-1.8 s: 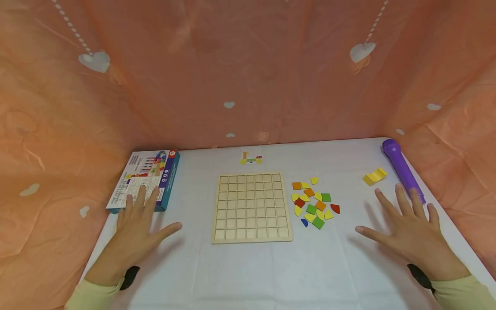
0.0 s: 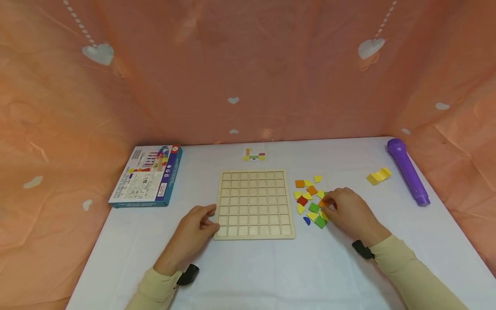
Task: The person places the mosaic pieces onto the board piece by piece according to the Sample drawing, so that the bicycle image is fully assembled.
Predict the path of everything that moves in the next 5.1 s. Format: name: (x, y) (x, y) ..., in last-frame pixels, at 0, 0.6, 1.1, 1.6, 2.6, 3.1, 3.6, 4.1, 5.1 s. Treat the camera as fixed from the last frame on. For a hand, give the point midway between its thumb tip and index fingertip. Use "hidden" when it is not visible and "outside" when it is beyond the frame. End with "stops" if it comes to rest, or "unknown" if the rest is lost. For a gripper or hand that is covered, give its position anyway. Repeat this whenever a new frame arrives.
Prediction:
orange square tile: (322, 204) (322, 204) (288, 197) (246, 195) (235, 191) stops
right hand: (320, 207) (320, 207) (286, 199) (244, 196) (231, 193) (232, 192) (274, 189) (307, 189) (310, 191)

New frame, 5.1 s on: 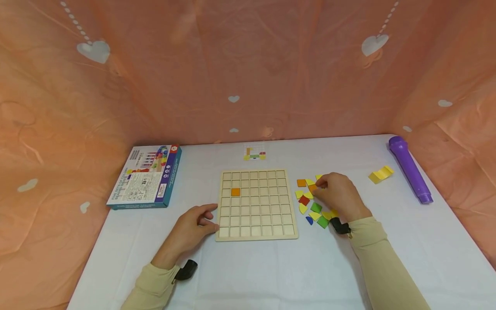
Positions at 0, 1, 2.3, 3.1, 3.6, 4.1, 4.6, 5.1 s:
orange square tile: (313, 188) (316, 186) (239, 196) (235, 201) stops
right hand: (312, 190) (313, 189) (238, 197) (233, 200) (233, 201) (232, 202) (233, 202) (262, 187)

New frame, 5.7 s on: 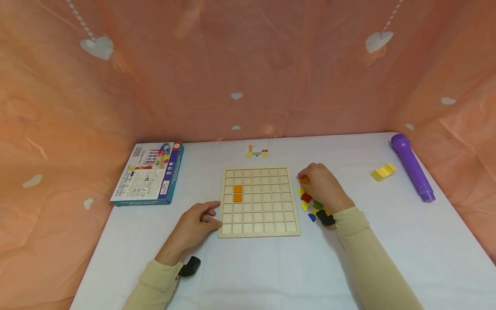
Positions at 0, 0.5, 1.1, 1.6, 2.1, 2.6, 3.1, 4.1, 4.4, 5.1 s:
orange square tile: (304, 180) (303, 181) (302, 182) (295, 181) (261, 197) (238, 206) stops
right hand: (297, 181) (299, 182) (300, 183) (293, 183) (259, 197) (236, 206) (234, 207) (234, 209) (235, 208) (287, 189)

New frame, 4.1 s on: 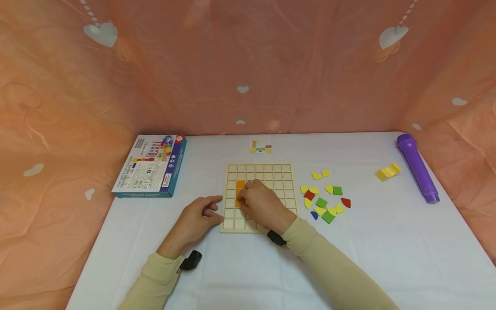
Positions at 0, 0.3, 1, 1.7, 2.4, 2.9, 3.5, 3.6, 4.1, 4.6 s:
yellow mosaic piece: (329, 189) (329, 189) (329, 189) (328, 190) (325, 186) (310, 184) (256, 181) (252, 181) (248, 183) (249, 184)
right hand: (236, 204) (237, 204) (290, 186) (323, 188) (319, 188) (305, 185) (252, 182) (249, 182) (244, 184) (245, 184)

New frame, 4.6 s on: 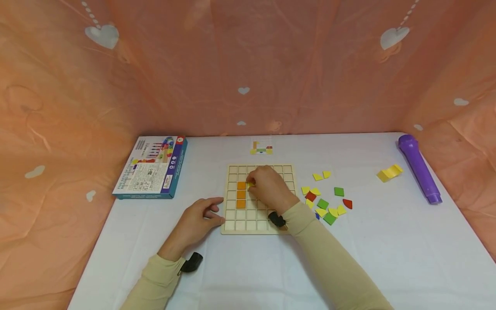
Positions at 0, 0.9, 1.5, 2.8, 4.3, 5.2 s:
yellow mosaic piece: (317, 177) (317, 177) hidden (314, 178) (229, 214) (230, 215)
right hand: (246, 185) (252, 184) (308, 174) (312, 180) (231, 215) (230, 217)

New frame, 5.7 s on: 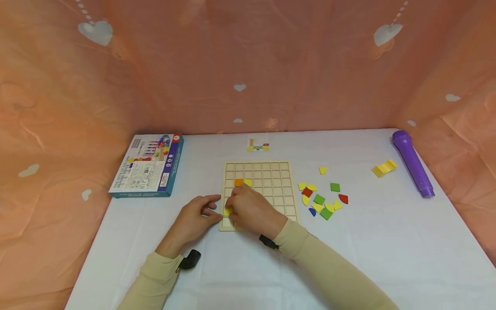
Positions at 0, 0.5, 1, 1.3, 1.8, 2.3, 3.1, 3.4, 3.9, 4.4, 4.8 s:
yellow mosaic piece: (301, 186) (302, 185) (302, 185) (301, 184) (301, 184) (286, 188) (239, 210) stops
right hand: (229, 212) (273, 190) (300, 188) (300, 186) (298, 185) (283, 189) (236, 211) (235, 211) (234, 211) (235, 211) (258, 205)

